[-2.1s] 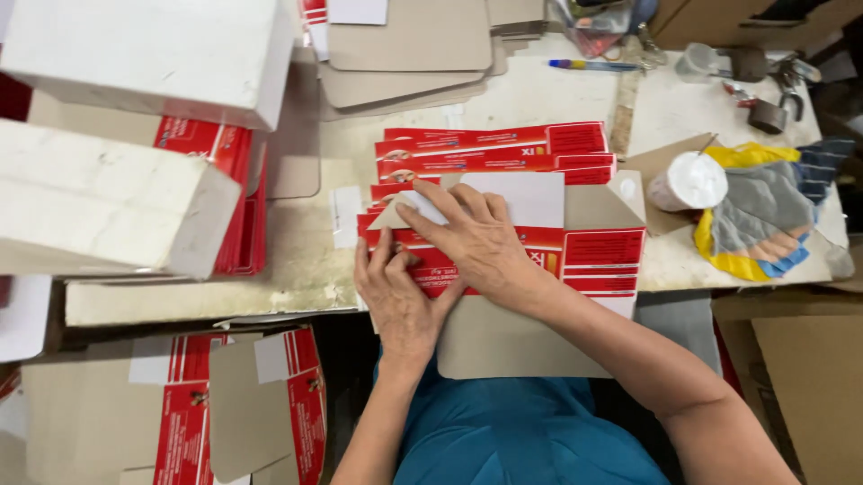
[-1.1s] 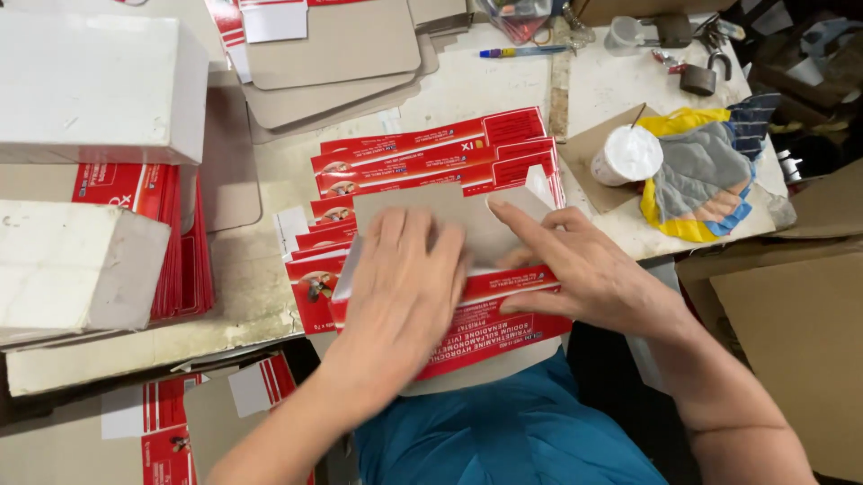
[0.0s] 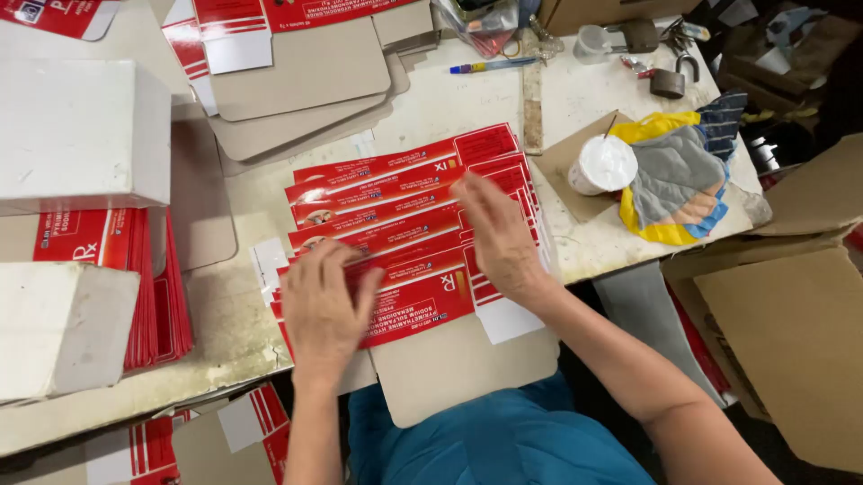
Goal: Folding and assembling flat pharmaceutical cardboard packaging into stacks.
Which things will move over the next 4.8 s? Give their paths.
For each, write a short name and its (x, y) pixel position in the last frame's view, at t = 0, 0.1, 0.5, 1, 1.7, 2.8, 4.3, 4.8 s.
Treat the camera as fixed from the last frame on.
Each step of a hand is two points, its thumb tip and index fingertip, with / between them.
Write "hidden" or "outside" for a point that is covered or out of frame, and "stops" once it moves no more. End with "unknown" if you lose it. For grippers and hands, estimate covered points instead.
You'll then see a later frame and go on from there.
red and white carton blank: (425, 310) (418, 314) (303, 325) stops
red and white carton blank: (299, 40) (299, 40) (299, 40) (298, 38) (483, 242) (410, 293) (437, 287) (423, 291)
left hand: (391, 281)/(367, 259) (435, 290)/(408, 237) (468, 286)/(429, 216) (464, 283)/(425, 212) (357, 267)/(329, 231) (312, 287)/(261, 243) (402, 310)/(321, 275) (401, 297)/(331, 289)
right hand: (477, 224)/(472, 171) (474, 215)/(458, 170) (357, 119)/(330, 17) (367, 100)/(305, 77) (619, 178)/(701, 57) (476, 250)/(533, 173) (573, 210)/(547, 193) (424, 254)/(392, 235)

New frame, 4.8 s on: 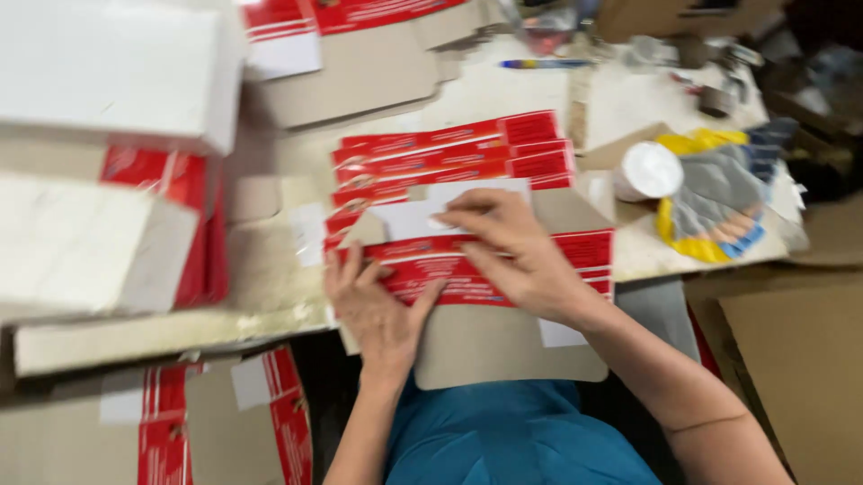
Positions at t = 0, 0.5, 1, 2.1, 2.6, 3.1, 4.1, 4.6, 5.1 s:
red and white carton blank: (472, 276) (470, 284) (484, 301) (517, 305) (457, 274) stops
red and white carton blank: (351, 34) (351, 34) (351, 34) (351, 34) (351, 34) (351, 34) (392, 5) (422, 18) (449, 242)
left hand: (443, 281)/(379, 263) (442, 285)/(386, 270) (480, 251)/(491, 176) (505, 284)/(496, 282) (481, 268)/(449, 202) (490, 266)/(449, 194) (488, 258)/(446, 187) (490, 258)/(448, 184) (417, 228)/(386, 172)
right hand: (480, 240)/(455, 216) (523, 250)/(516, 231) (610, 242)/(696, 180) (571, 227)/(543, 146) (520, 196)/(501, 145) (409, 115)/(373, 16) (353, 64)/outside (396, 66)/outside (560, 140)/(613, 47)

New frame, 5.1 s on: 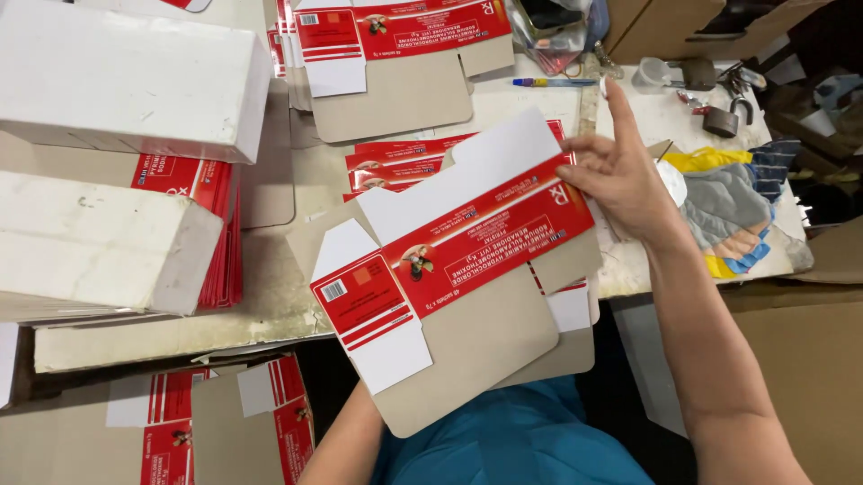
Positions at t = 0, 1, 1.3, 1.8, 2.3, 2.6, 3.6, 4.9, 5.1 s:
red and white carton blank: (456, 263) (456, 310) (451, 293) (476, 289) (468, 293) (469, 293) (483, 295) (518, 293) (528, 327)
left hand: (426, 250)/(396, 195) (314, 293)/(365, 261) (362, 286)/(322, 234) (440, 313)/(370, 262) (440, 311)/(371, 261) (437, 311)/(369, 261) (442, 301)/(389, 283) (548, 323)/(525, 327) (552, 306)/(529, 294)
right hand: (567, 167)/(618, 81) (552, 265)/(625, 188) (531, 266)/(585, 201) (569, 239)/(605, 177) (668, 218)/(667, 188) (628, 239)/(598, 219) (423, 284)/(386, 255) (507, 248)/(456, 184) (517, 280)/(480, 186)

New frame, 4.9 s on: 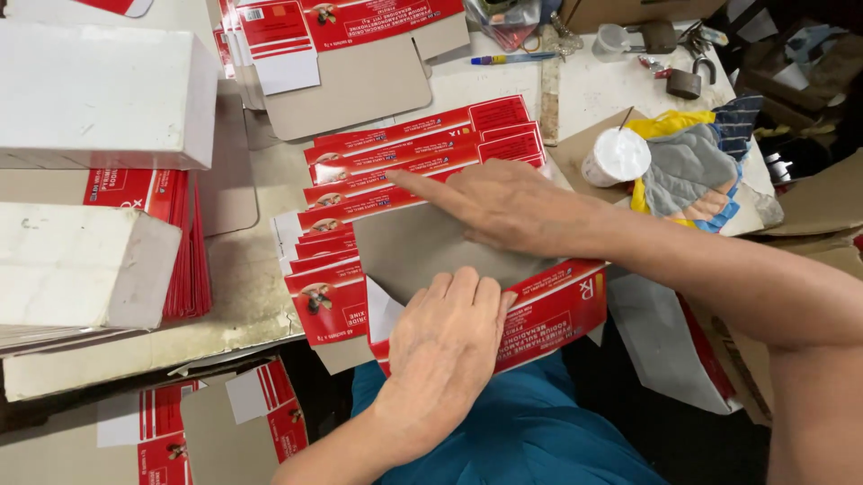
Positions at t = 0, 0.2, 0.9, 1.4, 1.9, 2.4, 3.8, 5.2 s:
red and white carton blank: (479, 276) (489, 309) (432, 291) hidden hidden hidden hidden hidden
stack of folded red cartons: (411, 168) (411, 168) (417, 196) (419, 279) (431, 320) (411, 210) (387, 203) (443, 244)
left hand: (508, 303)/(485, 310) (505, 286)/(481, 276) (430, 289)/(391, 204) (415, 309)/(372, 199) (407, 363)/(385, 278) (391, 273)/(339, 176) (293, 332)/(197, 207) (399, 365)/(317, 324)
right hand: (466, 231)/(401, 171) (478, 263)/(428, 170) (448, 171)/(445, 102) (441, 285)/(389, 177) (480, 329)/(399, 221) (449, 250)/(381, 90) (517, 223)/(484, 47) (463, 263)/(446, 203)

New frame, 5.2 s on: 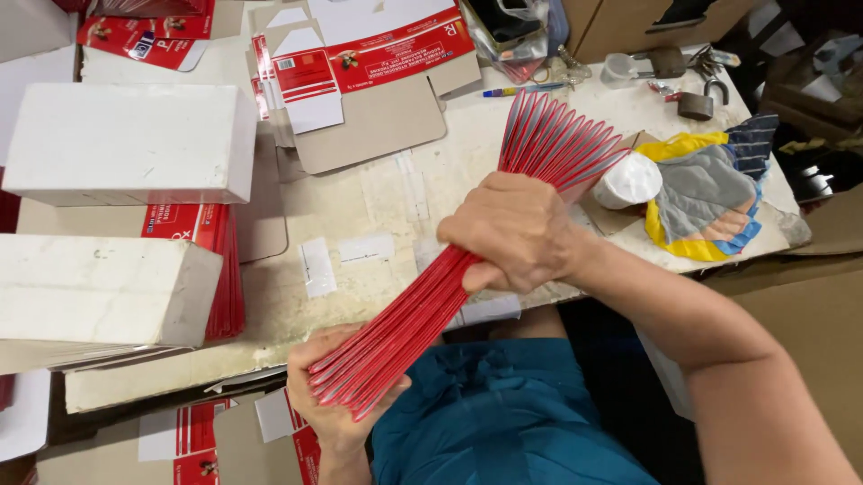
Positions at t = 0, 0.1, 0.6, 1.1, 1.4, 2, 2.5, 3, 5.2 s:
stack of folded red cartons: (452, 267) (435, 268) (414, 238) (412, 231) (437, 227) (428, 238) (421, 239) (424, 249) (474, 249)
yellow and grey cloth: (701, 198) (701, 198) (701, 198) (701, 198) (701, 198) (701, 198) (701, 198) (701, 198) (796, 289)
left hand: (408, 380)/(335, 338) (386, 376)/(314, 336) (330, 332)/(277, 286) (351, 333)/(233, 223) (376, 346)/(265, 309) (361, 392)/(320, 351) (274, 388)/(255, 303) (179, 313)/(239, 223) (342, 314)/(340, 290)
right hand: (461, 284)/(450, 229) (478, 237)/(468, 171) (524, 251)/(489, 112) (529, 272)/(505, 127) (541, 267)/(529, 135) (550, 262)/(554, 125) (548, 268)/(560, 129) (552, 266)/(558, 131) (769, 247)/(791, 222)

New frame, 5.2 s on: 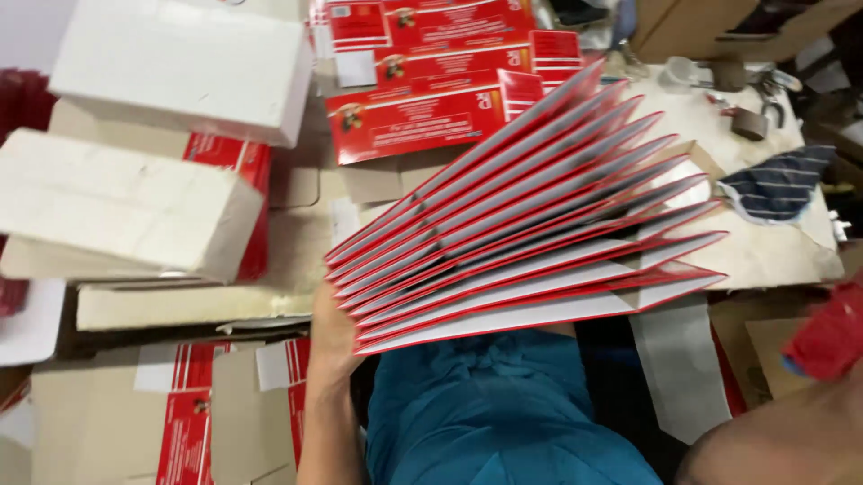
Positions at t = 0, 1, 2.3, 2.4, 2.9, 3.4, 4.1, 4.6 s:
stack of folded red cartons: (519, 236) (520, 253) (516, 249) (519, 248) (527, 228) (547, 178) (484, 209) (470, 231)
yellow and grey cloth: (829, 330) (499, 217) (464, 163) (447, 177) (389, 197) (418, 236) outside (799, 227)
left hand: (373, 278)/(372, 253) (429, 309)/(407, 256) (429, 311)/(409, 243) (427, 310)/(408, 244) (410, 299)/(395, 245) (403, 278)/(390, 250) (374, 269)/(354, 234) (367, 276)/(355, 253)
right hand: (811, 285)/(841, 264) (507, 248)/(484, 134) (447, 212)/(378, 121) (427, 234)/(348, 160) (425, 238)/(333, 156) (421, 301)/(353, 247) outside (554, 281)/(531, 133)

